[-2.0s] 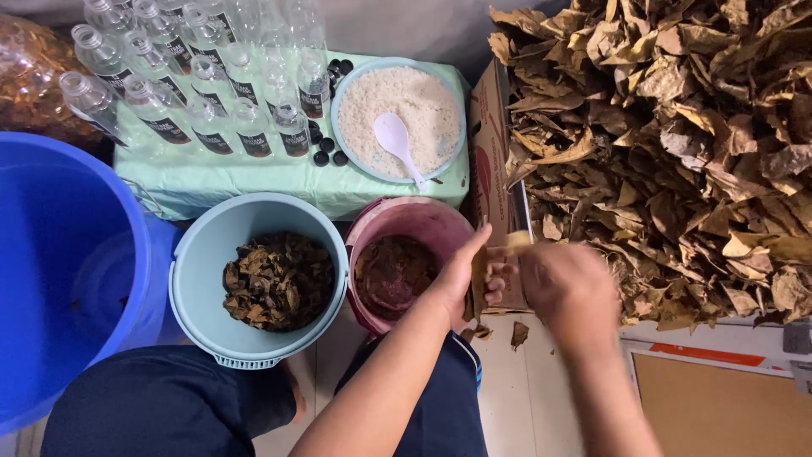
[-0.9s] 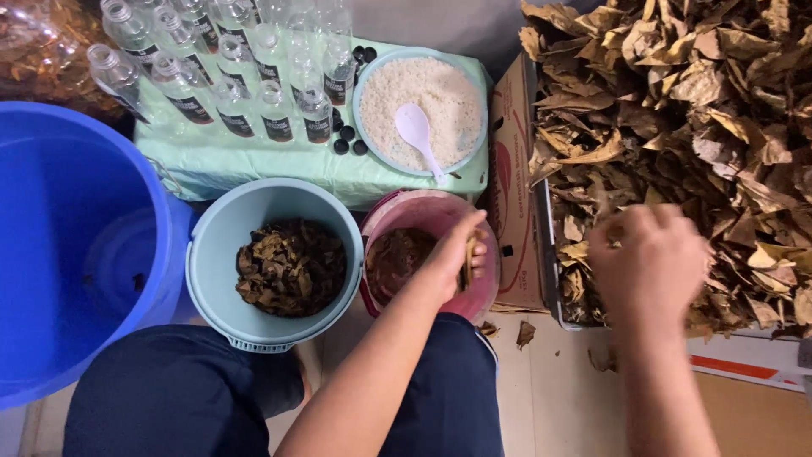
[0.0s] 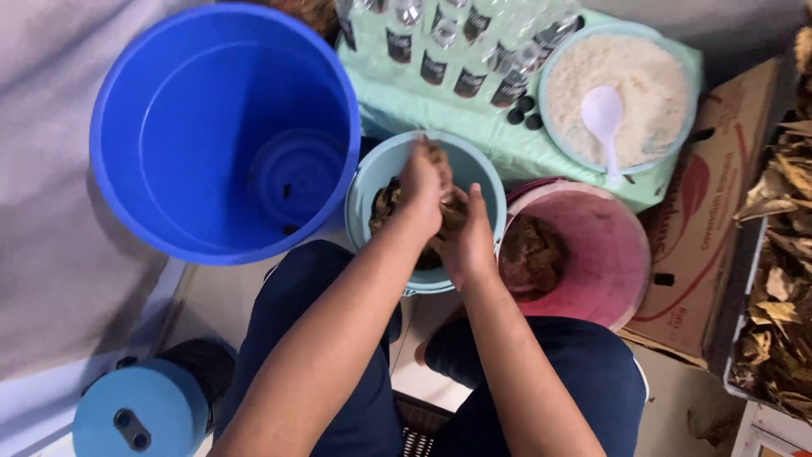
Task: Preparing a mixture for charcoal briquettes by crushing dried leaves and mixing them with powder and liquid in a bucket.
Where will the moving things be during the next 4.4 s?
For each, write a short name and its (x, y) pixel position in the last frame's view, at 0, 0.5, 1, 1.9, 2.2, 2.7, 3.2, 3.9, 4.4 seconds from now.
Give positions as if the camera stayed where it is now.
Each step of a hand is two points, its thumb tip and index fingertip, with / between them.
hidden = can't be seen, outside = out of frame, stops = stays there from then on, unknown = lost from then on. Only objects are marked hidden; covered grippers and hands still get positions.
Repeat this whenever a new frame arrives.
left hand: (413, 129)/(436, 163) (482, 180)/(504, 160) (482, 153)/(468, 128) (481, 155)/(492, 175) (464, 178)/(484, 201) (459, 173)/(453, 161) (448, 164)/(452, 164) (448, 165)/(450, 176) (484, 195)/(492, 202)
right hand: (479, 182)/(446, 185) (491, 167)/(475, 149) (492, 173)/(469, 162) (479, 194)/(483, 153) (477, 171)/(489, 154) (476, 176)/(475, 160) (453, 194)/(454, 185) (539, 196)/(556, 185) outside

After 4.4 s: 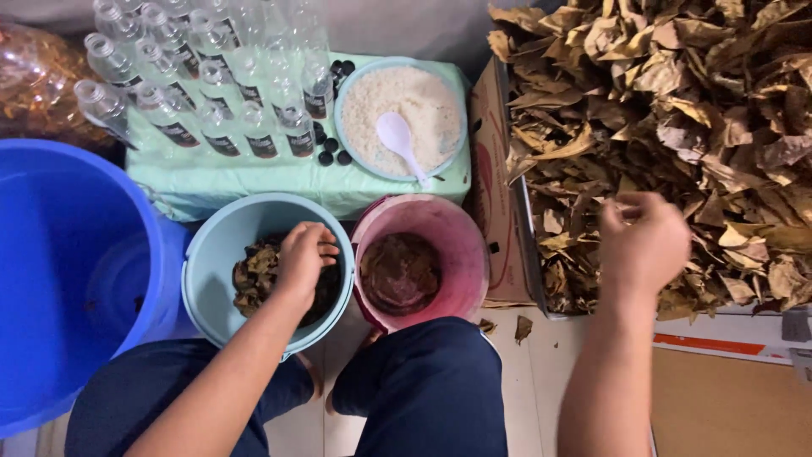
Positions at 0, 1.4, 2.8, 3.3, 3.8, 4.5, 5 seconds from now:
pale brown dried leaf: hidden (642, 237) (505, 249) (326, 206) (218, 219) hidden hidden
left hand: (317, 231)/(327, 234) (519, 263)/(525, 267) (484, 223)/(513, 215) (344, 206)/(355, 192) (216, 183)/(245, 210) (296, 242)/(288, 212) (245, 216)/(242, 214)
right hand: (616, 204)/(625, 201) (646, 270)/(649, 265) (508, 296)/(509, 282) (342, 232)/(339, 222) (259, 232)/(250, 223) (285, 227)/(272, 210) (299, 235)/(282, 237)

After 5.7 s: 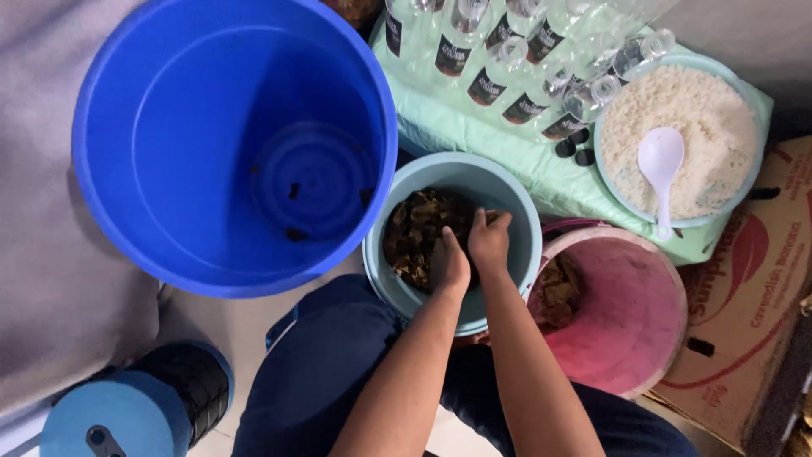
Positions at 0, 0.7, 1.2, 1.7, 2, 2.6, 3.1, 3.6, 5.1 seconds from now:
white plastic spoon: (661, 166) (661, 166) (661, 166) (668, 168) (658, 170) (703, 189) (709, 209) (686, 218) (668, 192)
left hand: (445, 226)/(447, 237) (439, 221)/(429, 230) (467, 216)/(462, 227) (546, 219)/(537, 212) (547, 210)/(535, 207) (495, 236)/(479, 232) (511, 230)/(495, 225) (527, 224)/(511, 219) (519, 202)/(511, 204)
right hand: (485, 210)/(491, 214) (462, 221)/(487, 204) (488, 224)/(482, 212) (676, 224)/(713, 216) (665, 227)/(686, 218) (740, 226)/(742, 230) (739, 232)/(743, 243) (736, 232)/(755, 245) (707, 227)/(705, 222)

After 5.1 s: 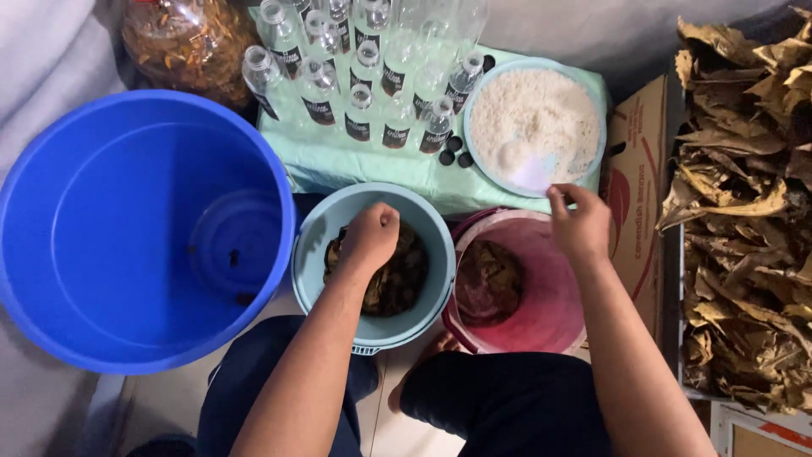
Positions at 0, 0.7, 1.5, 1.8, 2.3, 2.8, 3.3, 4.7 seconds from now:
white plastic spoon: (533, 173) (374, 251) (400, 296) (413, 271) (409, 244) (366, 254) (368, 291) (365, 271)
left hand: (394, 215)/(395, 219) (357, 187)/(360, 184) (343, 179)/(350, 180) (341, 179)/(348, 178) (341, 177)/(350, 178) (338, 178)/(347, 179) (340, 176)/(349, 176) (350, 226)/(354, 221)
right hand: (553, 193)/(554, 189) (390, 259)/(393, 254) (431, 298)/(427, 291) (444, 281)/(444, 272) (437, 256)/(439, 250) (390, 264)/(392, 257) (399, 295)/(399, 288) (388, 275)/(390, 268)

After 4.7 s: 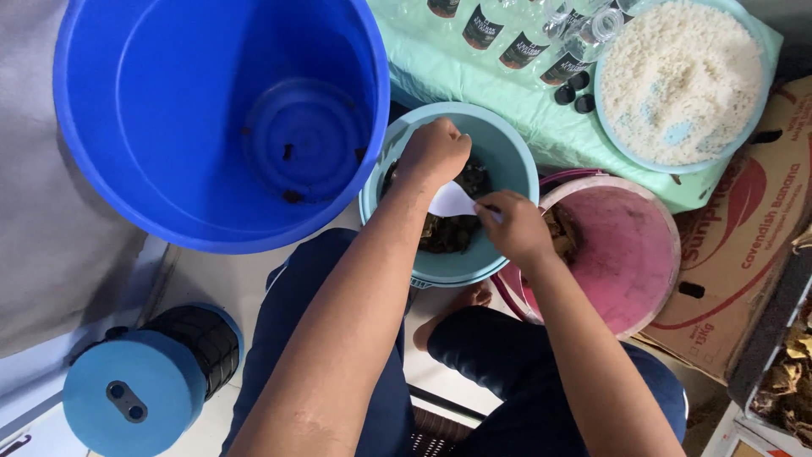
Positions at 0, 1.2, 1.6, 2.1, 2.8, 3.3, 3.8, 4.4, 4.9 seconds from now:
white plastic spoon: (453, 201) (495, 190) (500, 211) (505, 200) (595, 135) (710, 100) (737, 129) (703, 135) (695, 146)
left hand: (455, 146)/(453, 142) (462, 141)/(454, 136) (461, 138)/(456, 133) (466, 136)/(459, 133) (467, 137)/(455, 138) (484, 135)/(474, 138) (488, 141)/(480, 145) (488, 139)/(478, 139) (489, 146)/(479, 144)
right hand: (478, 212)/(480, 205) (520, 203)/(526, 200) (530, 225)/(533, 218) (541, 225)/(534, 211) (618, 190)/(620, 170) (690, 153)/(699, 141) (740, 163)/(748, 166) (687, 165)/(696, 161) (672, 171)/(694, 165)

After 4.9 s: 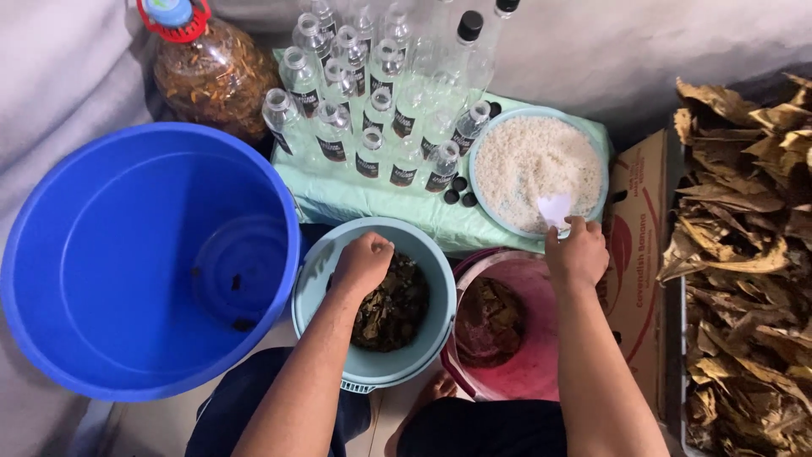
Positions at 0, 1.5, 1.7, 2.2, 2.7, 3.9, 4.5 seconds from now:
white plastic spoon: (556, 212) (534, 224) stops
bunch of dried tan leaves: hidden hidden hidden outside outside (606, 351) (603, 346)
left hand: (386, 247)/(384, 245) (366, 293)/(358, 301) (366, 292)/(359, 299) (435, 306)/(431, 306) (707, 401)/(672, 379) (637, 353)/(639, 355) (635, 338)/(634, 346)
right hand: (552, 233)/(568, 225) outside outside outside outside (789, 377)/(793, 369) (617, 386)/(617, 382)

